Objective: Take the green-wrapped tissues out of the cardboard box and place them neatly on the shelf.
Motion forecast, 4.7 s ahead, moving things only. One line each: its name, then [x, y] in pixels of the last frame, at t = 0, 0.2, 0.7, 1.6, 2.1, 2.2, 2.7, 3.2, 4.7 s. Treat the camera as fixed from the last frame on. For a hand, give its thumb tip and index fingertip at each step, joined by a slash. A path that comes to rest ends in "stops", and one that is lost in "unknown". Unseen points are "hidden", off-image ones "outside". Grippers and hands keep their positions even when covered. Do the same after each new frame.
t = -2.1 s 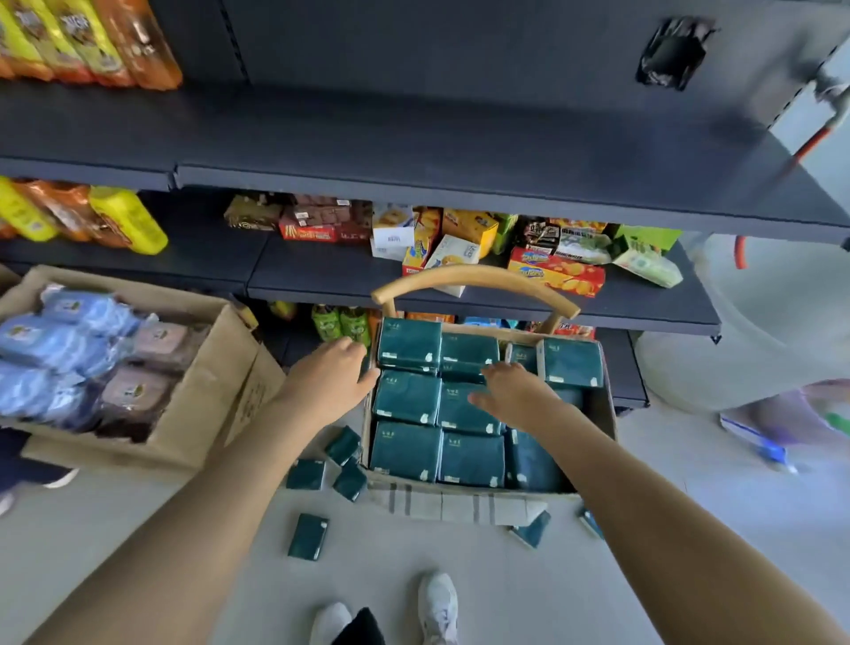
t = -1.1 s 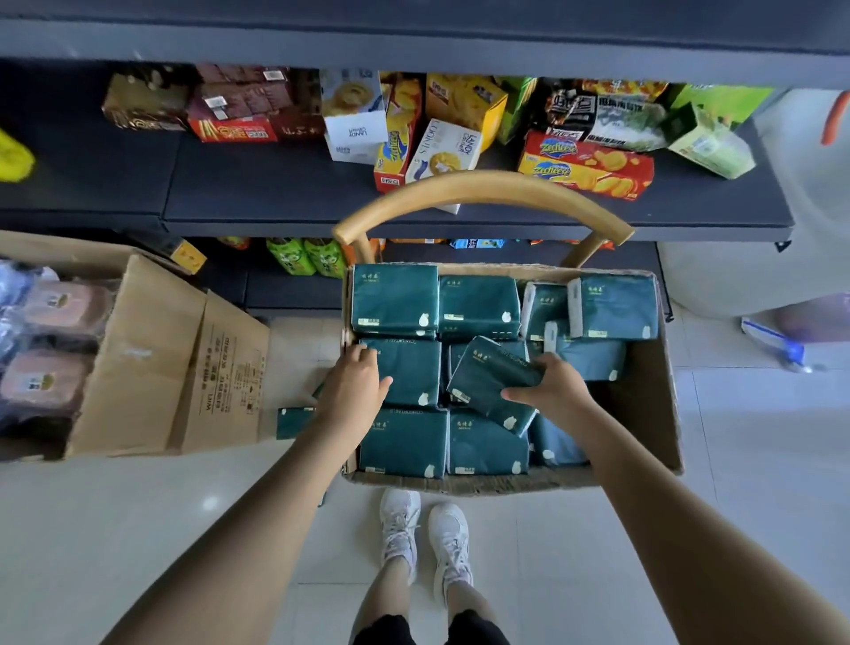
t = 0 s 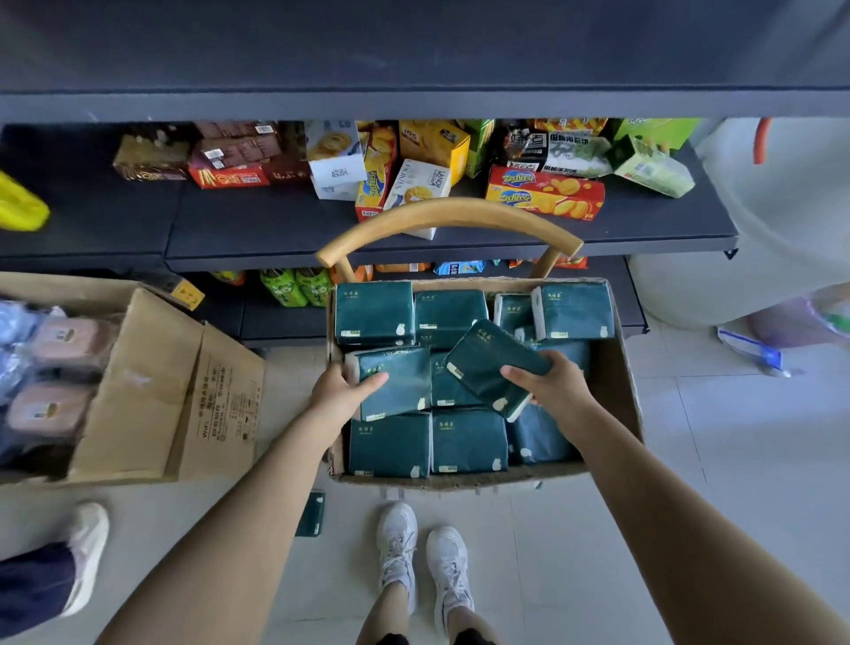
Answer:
green tissue pack: [497, 368] [504, 342] [429, 55] hidden outside outside outside outside hidden
green tissue pack: [392, 383] [375, 372] outside hidden hidden hidden hidden hidden outside
left hand: [385, 374]/[358, 384] [364, 338]/[342, 350] outside unknown
right hand: [500, 370]/[522, 363] [504, 340]/[537, 317] [448, 25]/[486, 24] unknown

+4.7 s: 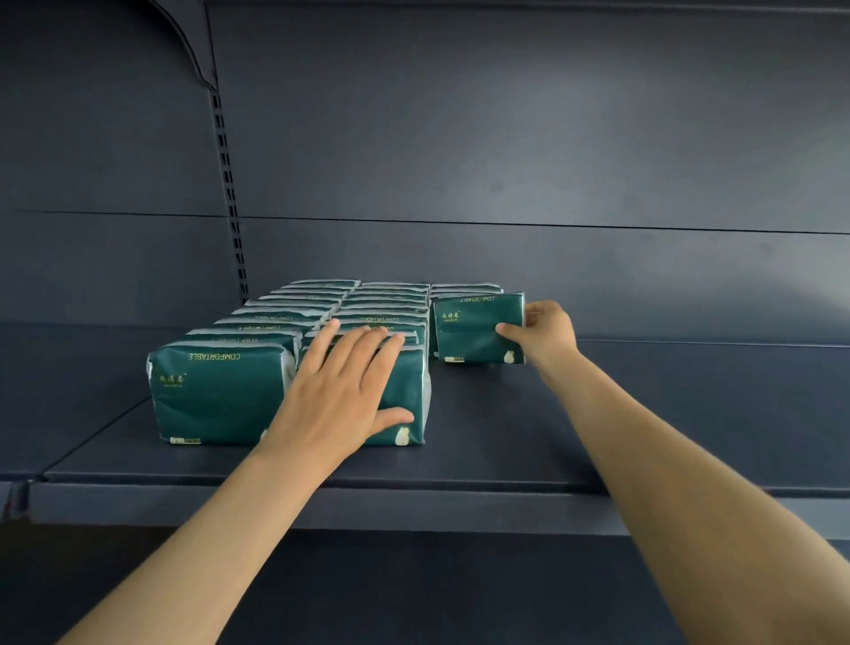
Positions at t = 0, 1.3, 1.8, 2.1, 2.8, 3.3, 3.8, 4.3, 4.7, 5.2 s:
green tissue pack: outside outside outside outside outside outside outside outside outside [628, 566]
left hand: [403, 412]/[380, 333] [365, 429]/[328, 394] unknown
right hand: [498, 324]/[520, 311] [620, 443]/[650, 381] outside outside outside outside outside outside outside [676, 510]/[689, 480]

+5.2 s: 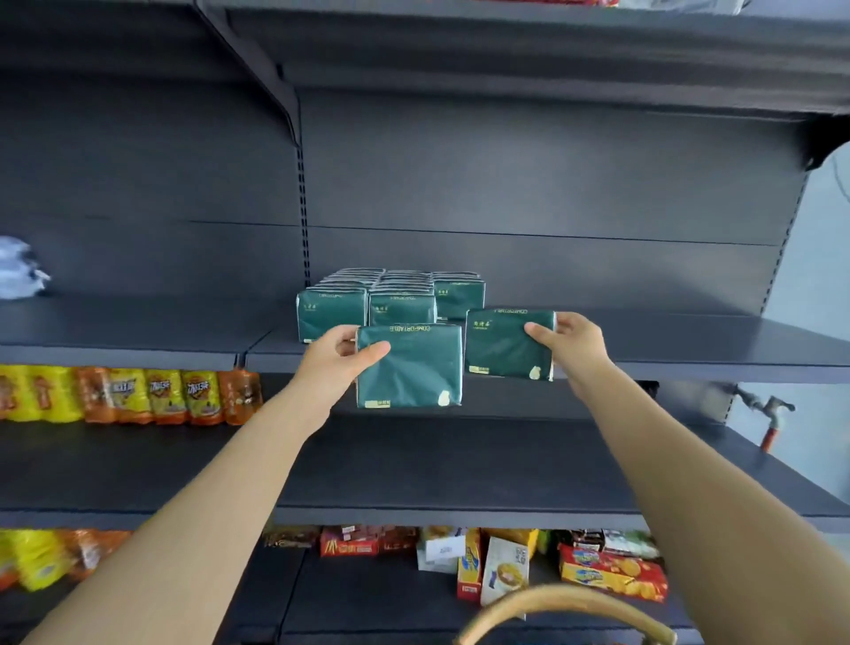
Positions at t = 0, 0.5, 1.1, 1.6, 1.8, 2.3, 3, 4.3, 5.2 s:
green tissue pack: [510, 344] [467, 304] [462, 297] [463, 283] [463, 283] hidden hidden hidden hidden
green tissue pack: [410, 366] [427, 325] [432, 320] [448, 323] [460, 320] [474, 301] [460, 308] [455, 303] [455, 303]
left hand: [388, 343]/[378, 332] [407, 311]/[401, 303] [412, 306]/[406, 304] [431, 308]/[423, 301] [443, 305]/[433, 293] [441, 305]/[425, 277] [431, 322]/[424, 282] [508, 451]/[479, 429] outside
right hand: [527, 328]/[535, 322] [481, 290]/[491, 284] [466, 303]/[477, 303] [471, 311]/[468, 306] [465, 319]/[472, 314] [480, 296]/[496, 289] [467, 305]/[483, 304] [602, 456]/[616, 414] outside

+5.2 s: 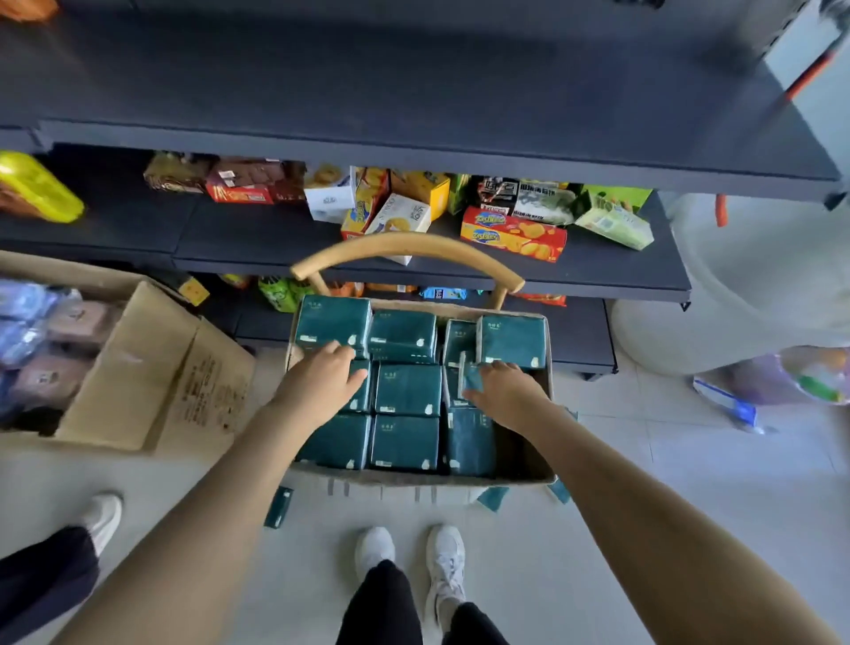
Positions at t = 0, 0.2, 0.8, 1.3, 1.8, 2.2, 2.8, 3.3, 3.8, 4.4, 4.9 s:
green tissue pack: [471, 442] [471, 442] [471, 441] [472, 442] [465, 433] [460, 354] outside outside outside outside outside
green tissue pack: [408, 390] [408, 390] [409, 390] [424, 393] [390, 384] [346, 326] outside outside outside outside outside
left hand: [364, 362]/[350, 351] [384, 380]/[369, 377] [402, 394]/[374, 373] [416, 392]/[391, 372] [380, 378]/[376, 370] [323, 315]/[313, 307] outside outside outside outside outside
right hand: [464, 386]/[482, 371] [464, 416]/[483, 407] [476, 434]/[498, 430] [473, 444]/[494, 448] [467, 435]/[475, 432] [463, 353]/[474, 343] outside outside outside outside outside

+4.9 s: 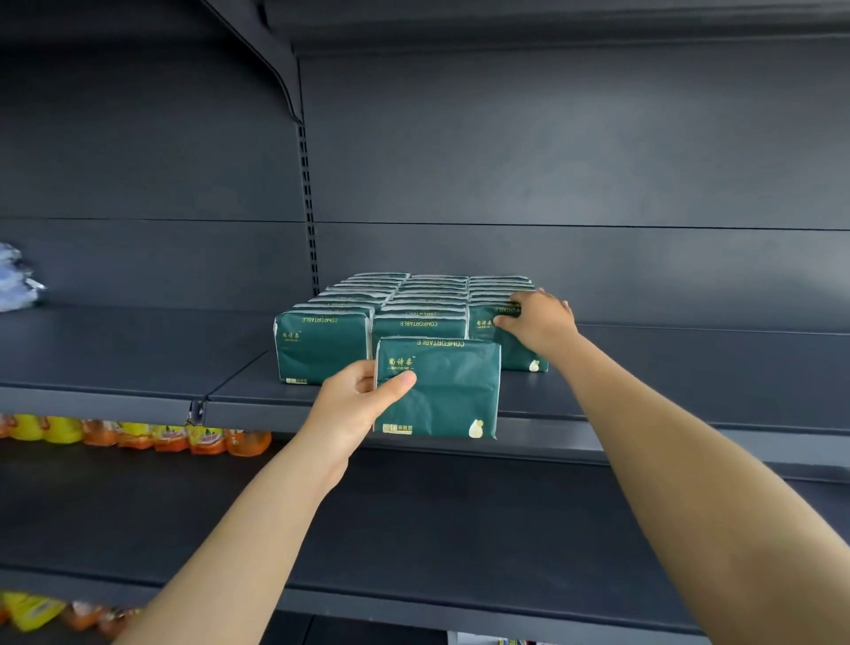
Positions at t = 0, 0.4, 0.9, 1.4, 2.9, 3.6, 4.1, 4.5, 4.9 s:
green tissue pack: [437, 387] [443, 376] [504, 390] [521, 341] [503, 343] stops
left hand: [414, 372]/[408, 366] [418, 368]/[416, 367] [461, 376]/[448, 362] [471, 364]/[455, 293] outside/[636, 621] outside outside outside outside
right hand: [497, 312]/[512, 306] [527, 328]/[519, 324] [520, 392]/[537, 365] [539, 338]/[551, 318] outside outside outside outside outside

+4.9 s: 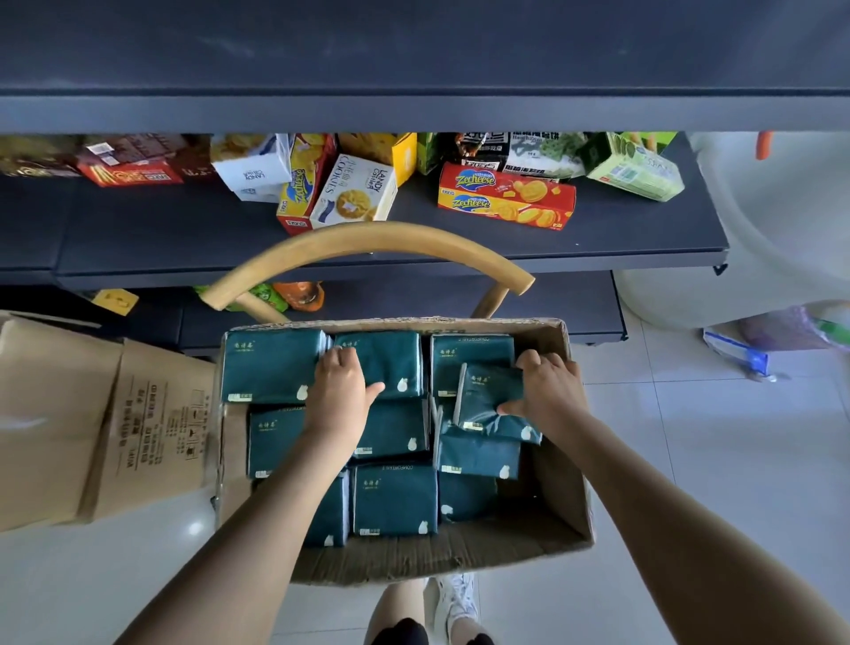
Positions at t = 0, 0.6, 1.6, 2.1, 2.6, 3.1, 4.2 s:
green tissue pack: [497, 402] [515, 388] hidden hidden hidden hidden hidden
green tissue pack: [379, 364] [405, 369] hidden hidden hidden hidden hidden
left hand: [381, 379]/[347, 354] [398, 375]/[353, 366] unknown
right hand: [492, 403]/[516, 358] [509, 395]/[530, 379] unknown

